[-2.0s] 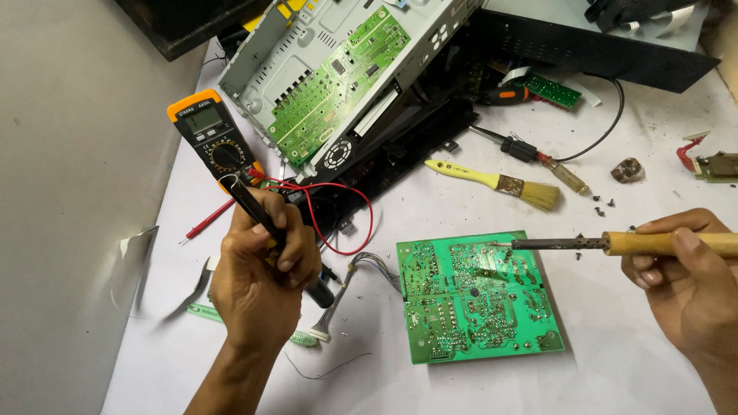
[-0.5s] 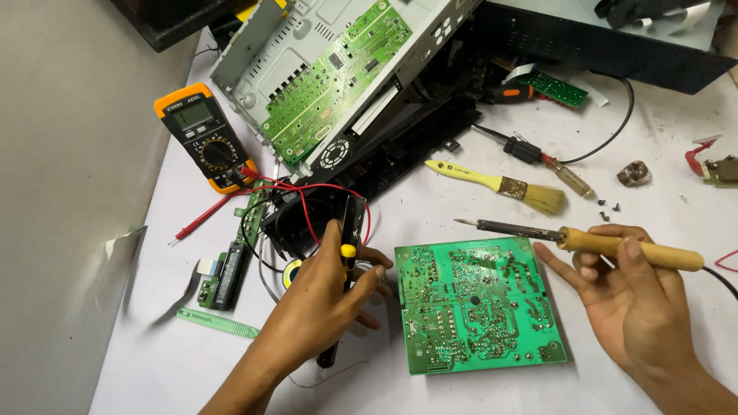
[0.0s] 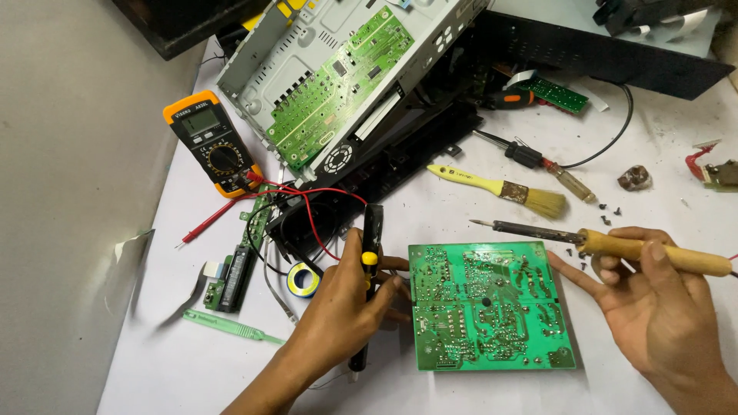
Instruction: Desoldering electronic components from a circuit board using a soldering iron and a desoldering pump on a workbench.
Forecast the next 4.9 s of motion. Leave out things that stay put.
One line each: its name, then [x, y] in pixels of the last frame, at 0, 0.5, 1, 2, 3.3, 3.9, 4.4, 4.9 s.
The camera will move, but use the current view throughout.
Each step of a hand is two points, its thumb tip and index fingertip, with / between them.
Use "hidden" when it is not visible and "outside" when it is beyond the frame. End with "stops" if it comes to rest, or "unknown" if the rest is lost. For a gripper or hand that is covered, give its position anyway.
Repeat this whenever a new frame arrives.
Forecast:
wooden-handled soldering iron: [597, 243] [606, 242] [567, 261] [567, 272] stops
black and yellow desoldering pump: [367, 286] [358, 276] [323, 232] [342, 224] [352, 228] [347, 226] [341, 225] [356, 230]
left hand: [401, 278]/[377, 269] [388, 270]/[376, 262] [328, 232]/[325, 195] [344, 225]/[335, 211] [354, 228]/[344, 213] [349, 228]/[339, 212] [344, 224]/[334, 211] [359, 230]/[350, 216]
right hand: [647, 242]/[612, 242] [659, 249]/[639, 239] [602, 261]/[592, 257] [593, 275]/[593, 263] stops

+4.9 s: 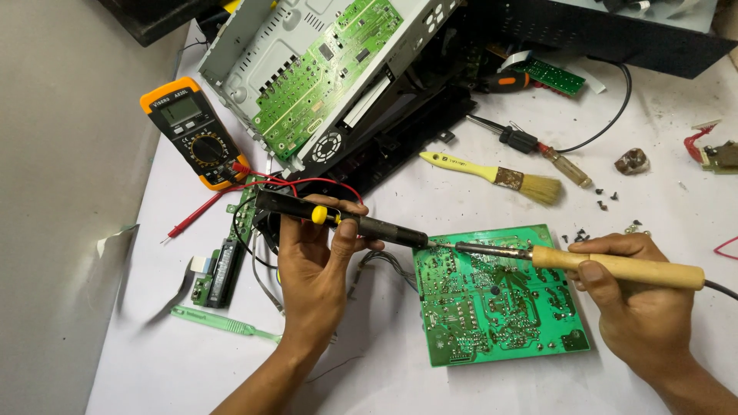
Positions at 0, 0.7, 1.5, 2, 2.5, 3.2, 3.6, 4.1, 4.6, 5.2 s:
wooden-handled soldering iron: [563, 261] [561, 260] [585, 249] [583, 251] [574, 251] [564, 253] [566, 253] [565, 253] [560, 258] [557, 260]
black and yellow desoldering pump: [345, 220] [349, 222] [248, 217] [210, 246] [239, 236] [262, 226] [265, 254] [248, 243] [288, 217] [327, 226]
left hand: [348, 221]/[339, 206] [354, 223]/[345, 207] [222, 193]/[217, 160] [92, 204]/[195, 280] [215, 218]/[249, 222] [246, 216]/[266, 169] [238, 241]/[276, 281] [230, 247]/[262, 250] [322, 228]/[311, 180] [355, 236]/[330, 208]
right hand: [588, 260]/[588, 249] [586, 260]/[585, 250] [620, 247]/[608, 242] [617, 248]/[604, 242] [608, 250]/[599, 244] [595, 254]/[589, 245] [596, 253]/[591, 244] [596, 254]/[589, 245] [587, 259]/[583, 247] [584, 262]/[581, 250]

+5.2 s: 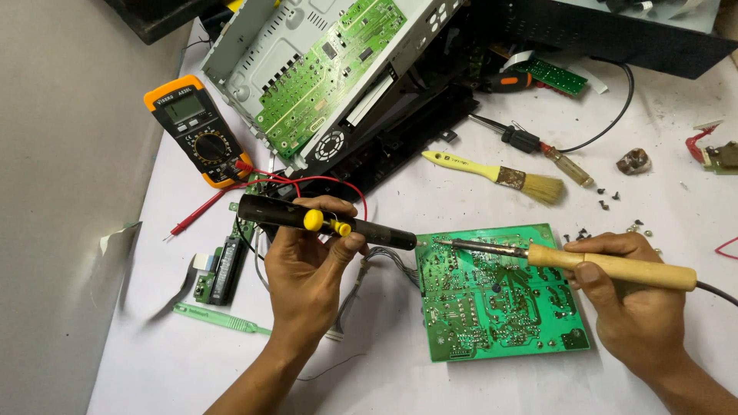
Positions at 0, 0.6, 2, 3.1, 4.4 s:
wooden-handled soldering iron: [558, 259] [557, 261] [557, 261] [556, 260] [577, 251]
black and yellow desoldering pump: [330, 224] [341, 226] [347, 226] [356, 234] [243, 243]
left hand: [358, 234]/[333, 205] [367, 235]/[348, 215] [367, 232]/[356, 216] [379, 240]/[370, 223] [164, 191]/[234, 273]
right hand: [585, 262]/[582, 249] [585, 264]/[581, 251] [582, 262]/[581, 250] [583, 264]/[577, 250] [610, 252]/[604, 243]

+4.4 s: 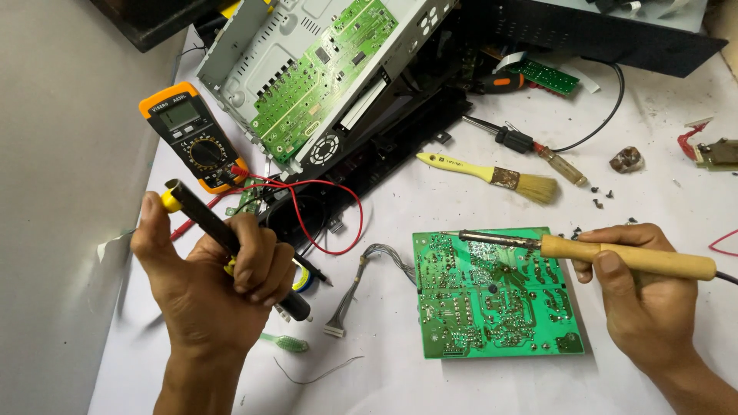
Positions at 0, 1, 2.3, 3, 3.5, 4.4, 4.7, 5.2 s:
wooden-handled soldering iron: [571, 250] [558, 251] [586, 259] [585, 257] [591, 252] [601, 240] stops
black and yellow desoldering pump: [236, 249] [285, 215] [307, 228] [307, 229] [296, 230] [216, 220] [202, 240] [203, 264]
left hand: [156, 199]/[228, 279] [304, 217]/[285, 195] [304, 219]/[298, 200] [306, 219]/[298, 195] [295, 217]/[275, 174] [219, 204]/[194, 139] [178, 255]/[240, 244] [181, 270]/[204, 269]
right hand: [603, 251]/[597, 242] [587, 255]/[584, 243] [618, 250]/[605, 249] [617, 250]/[607, 247] [623, 245]/[610, 244] [638, 231]/[623, 233] [639, 233]/[627, 234] [636, 233]/[621, 234]

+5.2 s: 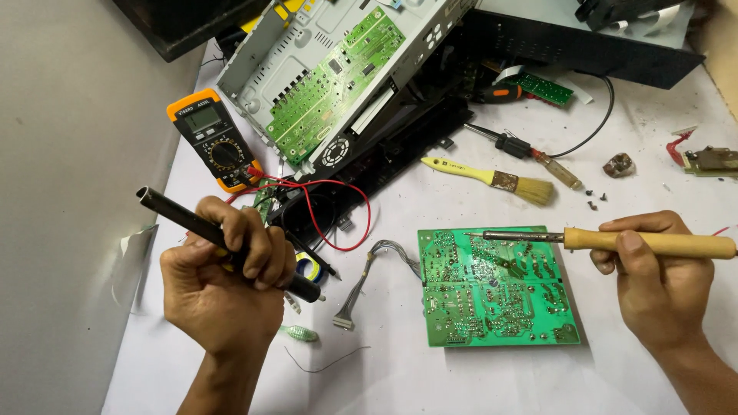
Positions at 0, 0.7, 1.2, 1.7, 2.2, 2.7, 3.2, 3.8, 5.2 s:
wooden-handled soldering iron: [594, 240] [593, 241] [594, 240] [595, 241] [595, 240] [594, 241] [597, 240] [599, 240] [601, 204]
black and yellow desoldering pump: [231, 246] [243, 241] [235, 231] [186, 207] [203, 237] [196, 236] [187, 222] [192, 287] [215, 297]
left hand: [212, 249]/[231, 250] [162, 222]/[244, 272] [215, 213]/[247, 230] [200, 202]/[183, 160] [108, 209]/[205, 263] [171, 229]/[197, 235] [173, 199]/[170, 178] [220, 290]/[208, 238] [402, 291]/[404, 296]
right hand: [627, 231]/[613, 232] [626, 233]/[612, 233] [628, 233]/[615, 233] [628, 232]/[614, 233] [627, 232]/[614, 232] [628, 232]/[615, 234] [634, 230]/[624, 233] [638, 231]/[626, 231] [649, 216]/[626, 207]

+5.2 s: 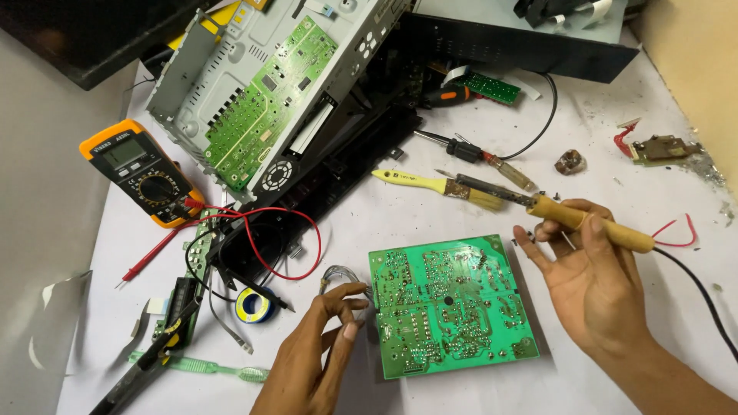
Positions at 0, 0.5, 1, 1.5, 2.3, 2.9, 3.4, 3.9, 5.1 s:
wooden-handled soldering iron: [548, 209] [509, 243] [534, 248] [522, 279] [518, 284] [514, 289] stops
square green circuit board: [452, 307] [452, 321] stops
left hand: [352, 323]/[357, 326] [352, 348]/[366, 331] [333, 280]/[330, 272] [348, 288]/[343, 283] [346, 287]/[342, 283] [347, 287]/[344, 287] stops
right hand: [594, 219]/[572, 210] [560, 251]/[535, 241] [582, 264]/[579, 243] [556, 287]/[554, 272] [543, 288]/[547, 272] [537, 296]/[535, 278] stops

